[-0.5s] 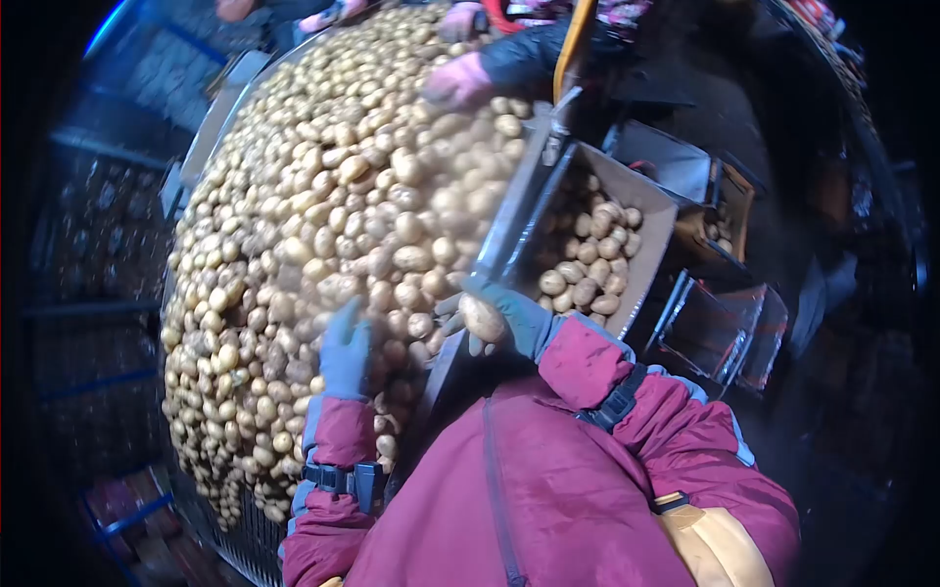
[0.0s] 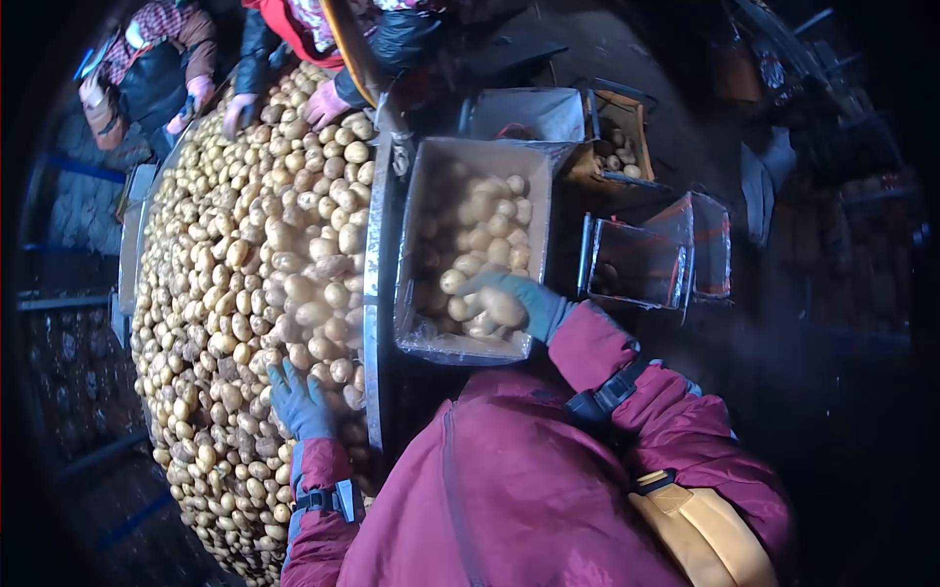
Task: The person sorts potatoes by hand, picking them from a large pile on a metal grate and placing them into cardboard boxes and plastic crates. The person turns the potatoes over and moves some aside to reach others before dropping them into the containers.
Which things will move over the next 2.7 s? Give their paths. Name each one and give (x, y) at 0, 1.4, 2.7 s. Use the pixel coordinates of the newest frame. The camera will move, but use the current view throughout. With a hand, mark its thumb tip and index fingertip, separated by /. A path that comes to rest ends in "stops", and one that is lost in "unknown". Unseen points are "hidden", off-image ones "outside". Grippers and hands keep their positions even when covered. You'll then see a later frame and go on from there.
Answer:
left hand: (311, 379)/(285, 360) (233, 392)/(214, 387) (187, 404)/(198, 380)
right hand: (482, 276)/(464, 295) (288, 383)/(288, 390) (268, 388)/(271, 394)

